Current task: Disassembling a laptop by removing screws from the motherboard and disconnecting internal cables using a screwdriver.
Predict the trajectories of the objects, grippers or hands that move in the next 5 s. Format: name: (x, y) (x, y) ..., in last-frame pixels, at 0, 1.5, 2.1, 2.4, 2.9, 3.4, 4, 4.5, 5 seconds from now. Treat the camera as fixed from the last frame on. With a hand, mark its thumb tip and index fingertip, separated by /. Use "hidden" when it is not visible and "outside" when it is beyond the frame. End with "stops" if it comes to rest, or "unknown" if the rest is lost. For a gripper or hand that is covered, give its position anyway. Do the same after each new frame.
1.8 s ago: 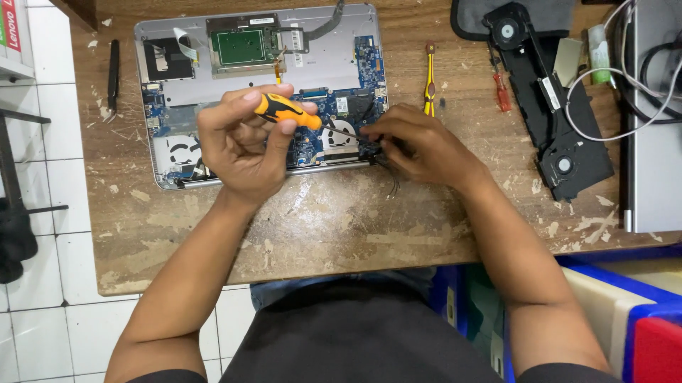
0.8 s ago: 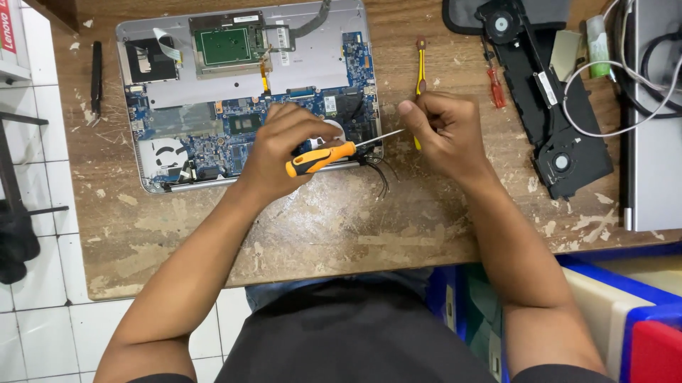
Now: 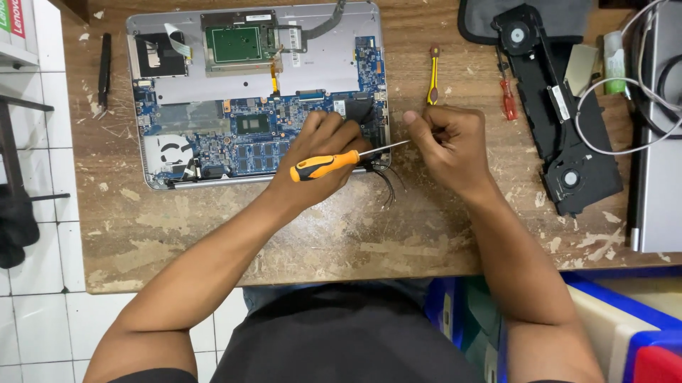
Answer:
orange and black screwdriver: (342, 160) (328, 134) (324, 137) (325, 138) (321, 137) (319, 132) (324, 119) (313, 126) (335, 146)
opened silver laptop with exposed motherboard: (261, 96) (295, 139) (295, 137) (295, 135) (301, 136) (302, 137) (295, 137) (290, 141) (290, 141)
left hand: (364, 149)/(358, 156) (327, 147)/(330, 147) (270, 105)/(269, 103) (258, 101)/(258, 93) (227, 80)/(227, 56) (214, 98)/(233, 65) (240, 82)/(239, 65) (262, 127)/(290, 101) (308, 154)/(301, 116)
right hand: (407, 114)/(429, 149) (386, 125)/(402, 141) (384, 128)/(401, 141) (383, 130)/(402, 143) (382, 130)/(403, 147) (382, 130)/(400, 145) (388, 120)/(401, 138) (387, 128)/(387, 139) (368, 155)/(353, 142)

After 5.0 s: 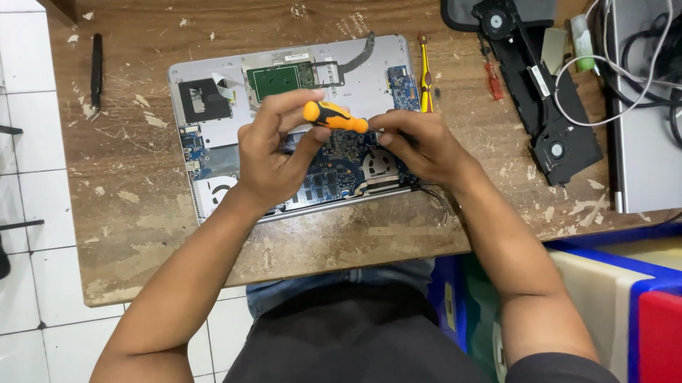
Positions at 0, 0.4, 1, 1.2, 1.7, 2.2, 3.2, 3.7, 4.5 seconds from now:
orange and black screwdriver: (350, 122) (385, 129) (488, 85) (474, 90) (448, 95) (456, 101) (471, 93) (448, 102) (423, 104)
left hand: (328, 129)/(319, 91) (365, 159)/(366, 116) (354, 214)/(386, 156) (353, 210)/(385, 160) (350, 201)/(364, 171) (350, 204)/(356, 169) (360, 178)/(358, 137) (364, 182)/(363, 136) (373, 159)/(368, 112)
right hand: (380, 132)/(364, 121) (390, 145)/(373, 106) (491, 113)/(444, 95) (473, 111)/(436, 112) (436, 116)/(424, 110) (442, 119)/(433, 107) (448, 105)/(452, 93) (429, 115)/(429, 101) (405, 120)/(406, 103)

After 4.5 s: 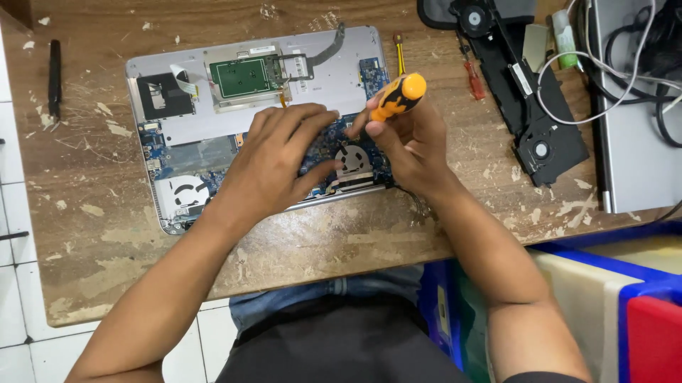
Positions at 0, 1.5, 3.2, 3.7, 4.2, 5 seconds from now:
orange and black screwdriver: (388, 106) (369, 113) (373, 106) (375, 107) (374, 106) (387, 101)
left hand: (342, 165)/(333, 115) (394, 115)/(389, 116) unknown
right hand: (370, 123)/(370, 106) (369, 125)/(362, 117) (354, 123)/(375, 90) (358, 126)/(381, 90) (366, 129)/(396, 60) (374, 117)/(358, 122)

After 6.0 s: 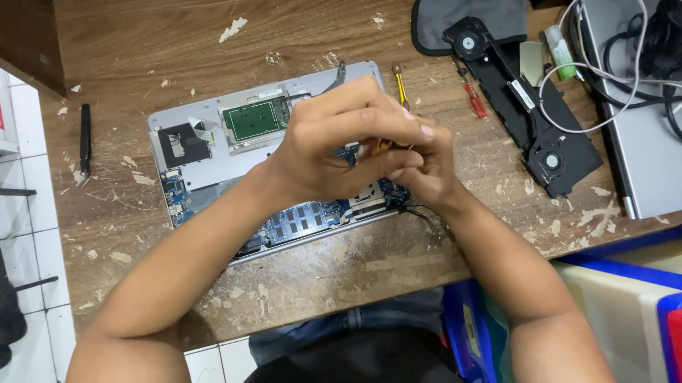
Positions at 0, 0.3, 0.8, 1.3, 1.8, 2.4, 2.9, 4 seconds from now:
orange and black screwdriver: (388, 144) (383, 142) (382, 152) (379, 155) (379, 151) (378, 145) (377, 142) (389, 132)
left hand: (421, 157)/(424, 136) (403, 148)/(420, 133) (419, 170)/(410, 139) (417, 176)/(403, 147) (418, 167)/(403, 140) (414, 161)/(400, 131) (410, 149)/(408, 124) (393, 132)/(409, 121)
right hand: (387, 161)/(372, 155) (382, 150)/(375, 152) (387, 166)/(377, 148) (388, 171)/(384, 146) (390, 170)/(379, 146) (386, 158)/(380, 144) (381, 147)/(367, 153) (379, 144)/(372, 141)

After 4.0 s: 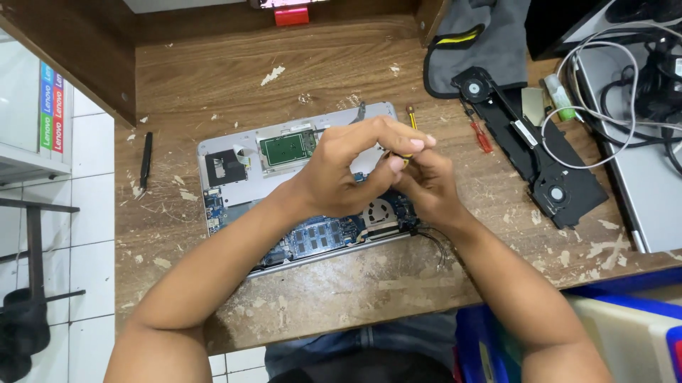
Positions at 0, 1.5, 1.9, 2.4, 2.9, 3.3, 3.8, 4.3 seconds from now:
left hand: (403, 159)/(416, 151) (415, 179)/(415, 158) (418, 180)/(413, 164) (414, 174)/(424, 171) (406, 164)/(409, 153) (418, 178)/(404, 152) (414, 174)/(407, 157) (417, 178)/(409, 162)
right hand: (393, 171)/(387, 169) (385, 182)/(384, 174) (392, 189)/(385, 174) (403, 169)/(390, 177) (396, 171)/(379, 176) (394, 174)/(387, 177) (387, 174)/(388, 171) (387, 183)/(389, 171)

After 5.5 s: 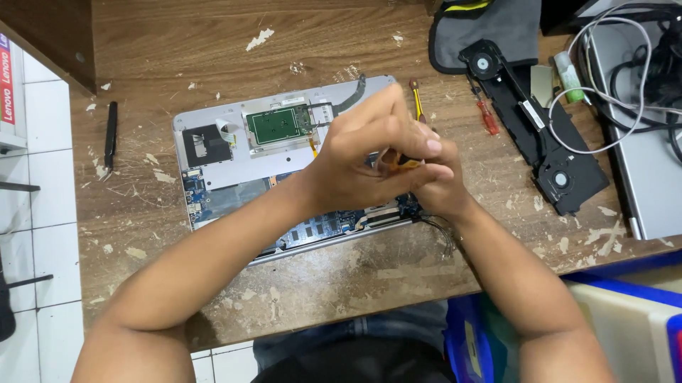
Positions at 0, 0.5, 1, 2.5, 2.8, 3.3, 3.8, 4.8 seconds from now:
orange and black screwdriver: (400, 162) (411, 156) (423, 151) (422, 147) (405, 157) (425, 135) (433, 140) (449, 119)
left hand: (444, 178)/(435, 150) (440, 154)/(460, 143) (417, 151)/(452, 141) (427, 161)/(446, 147) (439, 163)/(445, 150) (437, 152)/(450, 112) (409, 108)/(422, 122) (368, 193)/(368, 190)
right hand: (397, 169)/(391, 162) (406, 167)/(403, 160) (411, 162)/(395, 152) (422, 166)/(400, 157) (404, 160)/(393, 156) (398, 153)/(395, 159) (408, 154)/(404, 142) (418, 137)/(413, 122)

